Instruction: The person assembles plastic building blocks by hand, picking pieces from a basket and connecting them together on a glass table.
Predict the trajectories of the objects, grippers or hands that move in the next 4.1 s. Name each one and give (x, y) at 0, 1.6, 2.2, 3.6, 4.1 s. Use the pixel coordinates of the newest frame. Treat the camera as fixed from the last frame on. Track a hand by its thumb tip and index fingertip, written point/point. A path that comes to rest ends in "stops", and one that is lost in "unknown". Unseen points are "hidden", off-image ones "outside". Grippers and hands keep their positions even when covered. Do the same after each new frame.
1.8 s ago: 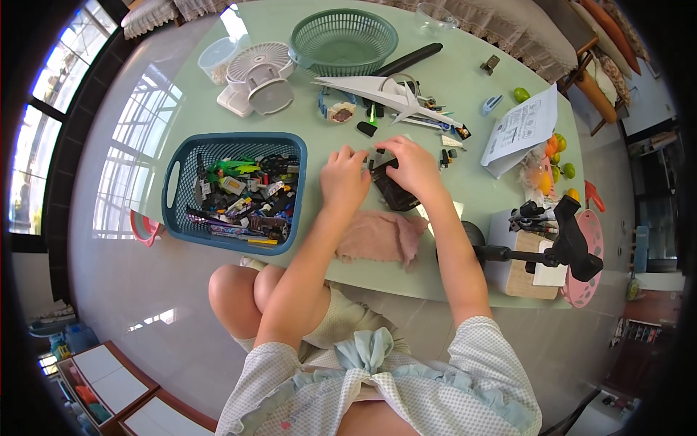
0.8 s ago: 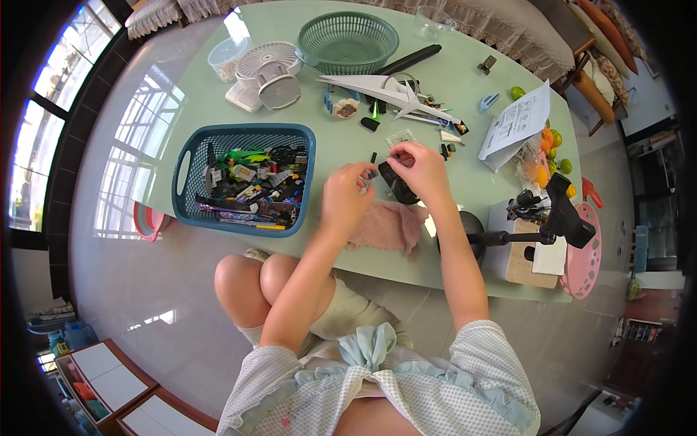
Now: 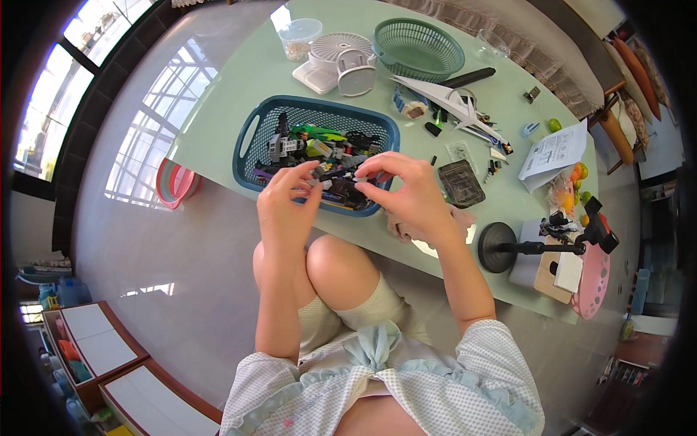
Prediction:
dark square plastic tray: (461, 183) (454, 185) (457, 180) (479, 174) (479, 174)
small bright green piece: hidden hidden (438, 194) (433, 149) (442, 168)
left hand: (319, 186)/(318, 163) (417, 212)/(424, 205) (429, 201)/(437, 189) (435, 193)/(433, 187) (435, 191)/(433, 185)
right hand: (361, 186)/(363, 173) (444, 179)/(444, 169) (455, 207)/(457, 188) (438, 165)/(432, 157) (437, 173)/(439, 167)

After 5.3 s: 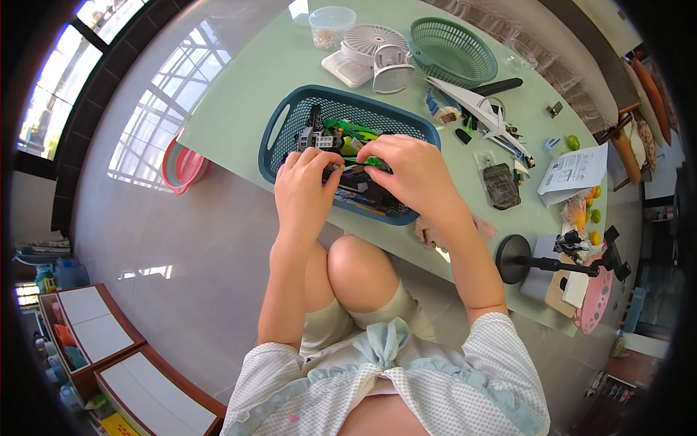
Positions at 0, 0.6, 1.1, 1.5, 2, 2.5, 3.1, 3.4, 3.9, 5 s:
dark square plastic tray: (501, 186) (501, 186) (501, 186) (501, 186) (494, 185) (491, 187) (478, 194) (471, 192) (392, 153) (312, 159)
left hand: (338, 171)/(336, 161) (343, 172)/(340, 165) (450, 212)/(455, 205) (469, 209)/(472, 200) (477, 191)/(471, 181) (482, 189)/(476, 185) (467, 206)/(456, 204) (456, 221)/(448, 203) (354, 186)/(346, 164) (379, 193)/(395, 177)
right hand: (371, 170)/(368, 157) (379, 171)/(378, 162) (458, 187)/(459, 176) (484, 199)/(489, 188) (498, 201)/(509, 192) (491, 206)/(503, 191) (497, 200)/(493, 200) (493, 192)/(490, 191) (435, 150)/(433, 147) (437, 165)/(433, 155)

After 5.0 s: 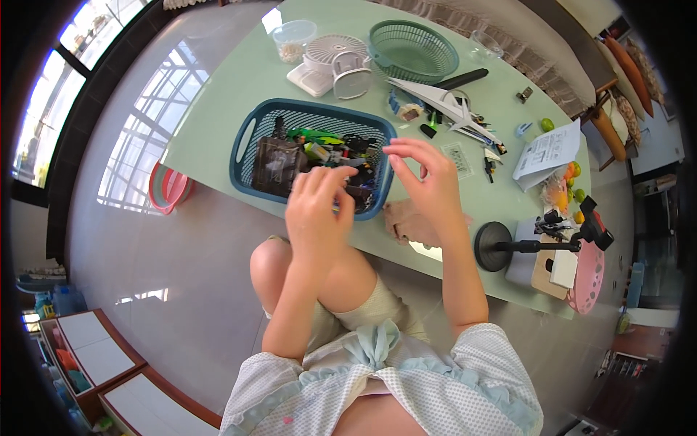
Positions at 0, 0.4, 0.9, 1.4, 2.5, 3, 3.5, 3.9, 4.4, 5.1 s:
clear rectangular plastic panel: (456, 160) (456, 160) (452, 160) (450, 162) (446, 165) (432, 178) (432, 178) (430, 178) stops
left hand: (341, 192)/(354, 175) (433, 215)/(448, 206) (437, 193)/(450, 180) (439, 191)/(448, 178) (435, 199)/(441, 189) (416, 186)/(419, 164) (414, 188)/(422, 157) (414, 187)/(417, 159) (416, 189)/(406, 160) (416, 190)/(409, 161)
right hand: (395, 159)/(391, 150) (459, 186)/(459, 175) (468, 178)/(470, 177) (467, 162)/(466, 169) (455, 173)/(462, 168) (435, 196)/(445, 173) (437, 198)/(442, 173) (441, 201)/(439, 176) (437, 196)/(422, 159) (437, 197)/(423, 162)

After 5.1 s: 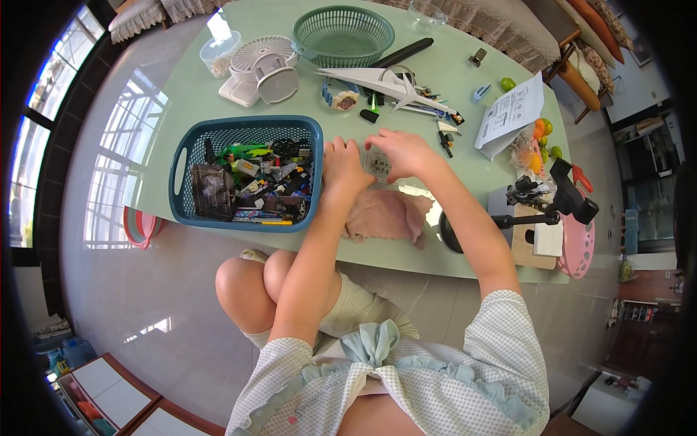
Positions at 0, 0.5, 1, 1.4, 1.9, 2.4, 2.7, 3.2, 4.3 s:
clear rectangular plastic panel: (377, 163) (382, 168) (384, 182) (382, 248) (391, 241) (339, 205) (297, 170) (296, 164) (289, 164)
pink cloth: (387, 216) (387, 217) (363, 213) (363, 204) (353, 214) stops
left hand: (370, 180)/(356, 152) (374, 204)/(369, 188) (338, 208)/(348, 198) (355, 212)/(358, 206) (381, 246)/(385, 236) (303, 210)/(304, 203) (267, 187)/(261, 177) (281, 191)/(270, 181) (385, 159)/(381, 140)
right hand: (393, 184)/(371, 150) (395, 186)/(381, 158) (397, 205)/(388, 183) (393, 271)/(391, 249) (402, 244)/(405, 240) (378, 203)/(377, 192) (322, 144)/(321, 137) (306, 130)/(302, 121) (417, 159)/(417, 150)

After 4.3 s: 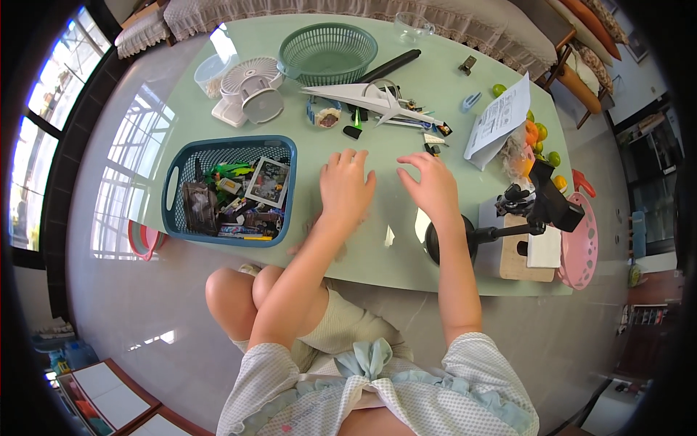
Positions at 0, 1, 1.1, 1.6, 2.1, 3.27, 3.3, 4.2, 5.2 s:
wide black curved block: (352, 132) (355, 142) (354, 143) (367, 156) (331, 202) hidden hidden hidden hidden
narrow black curved block: (358, 125) (363, 134) (366, 137) (373, 145) (342, 191) hidden hidden hidden hidden
cream wedge plate: (432, 138) (432, 138) (432, 138) (432, 138) (432, 138) (432, 138) (432, 138) (432, 138) (385, 174)
short black bar block: hidden hidden hidden hidden hidden hidden hidden (429, 153) (389, 183)
black block with yellow detail: (431, 150) (431, 150) (431, 150) (431, 150) (431, 150) (431, 150) (431, 150) hidden (406, 185)
left hand: (369, 175)/(364, 155) (349, 151)/(348, 144) (351, 150)/(349, 142) (369, 161)/(367, 155) (347, 203)/(335, 186) (349, 214)/(353, 200) (361, 212)/(365, 199) (411, 176)/(414, 171) (378, 180)/(380, 170)
right hand: (401, 173)/(401, 164) (372, 141)/(374, 139) (375, 145)/(378, 145) (377, 156)/(381, 152) (350, 195)/(353, 183) (363, 212)/(362, 199) (372, 210)/(372, 196) (424, 158)/(447, 142) (401, 194)/(403, 169)

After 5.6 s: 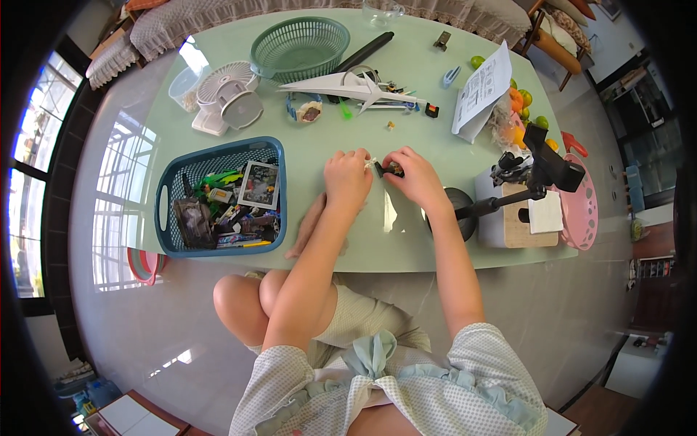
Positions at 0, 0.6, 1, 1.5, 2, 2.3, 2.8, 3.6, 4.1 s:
cream wedge plate: (370, 162) (369, 174) (371, 177) (336, 202) (245, 211) (260, 204) (268, 199) stops
black block with yellow detail: (395, 170) (400, 172) (403, 173) (399, 179) (393, 189) (393, 189) (397, 185) (402, 181) (405, 183)
left hand: (364, 170)/(365, 162) (369, 177)/(370, 170) (371, 181)/(371, 173) (338, 208)/(331, 196) (248, 218)/(239, 214) (258, 203)/(250, 197) (334, 211)/(334, 193) (368, 177)/(382, 165) (371, 178)/(375, 170)
right hand: (388, 178)/(388, 166) (397, 173)/(396, 162) (396, 178)/(395, 169) (357, 191)/(352, 178) (279, 209)/(268, 194) (277, 198)/(269, 185) (350, 198)/(343, 184) (411, 188)/(399, 174) (406, 190)/(405, 181)

